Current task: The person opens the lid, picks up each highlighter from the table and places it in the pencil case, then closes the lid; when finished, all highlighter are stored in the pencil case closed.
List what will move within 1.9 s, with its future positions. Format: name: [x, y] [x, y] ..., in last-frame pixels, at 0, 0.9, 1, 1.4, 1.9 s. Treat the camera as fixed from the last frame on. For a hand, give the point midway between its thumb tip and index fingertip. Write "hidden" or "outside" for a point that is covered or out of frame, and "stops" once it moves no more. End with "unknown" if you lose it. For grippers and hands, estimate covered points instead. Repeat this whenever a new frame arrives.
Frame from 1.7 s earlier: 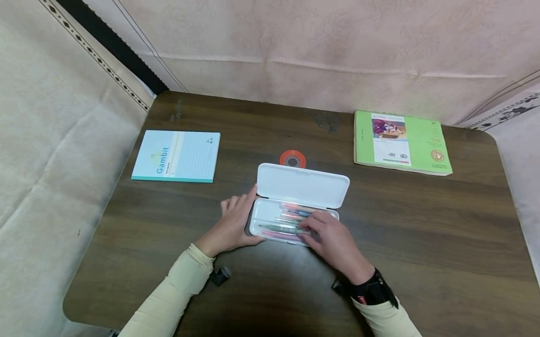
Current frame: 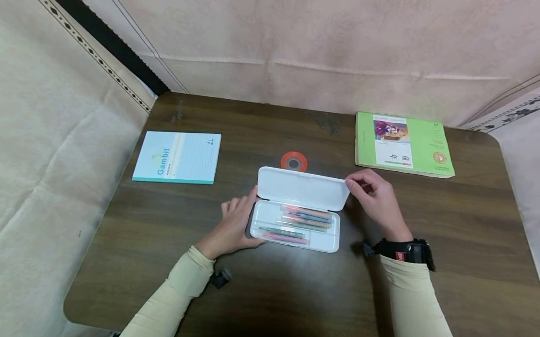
white hinged pencil case: [300, 206] [299, 222] stops
right hand: [346, 181] [339, 220] [338, 222] [336, 227] [333, 229]

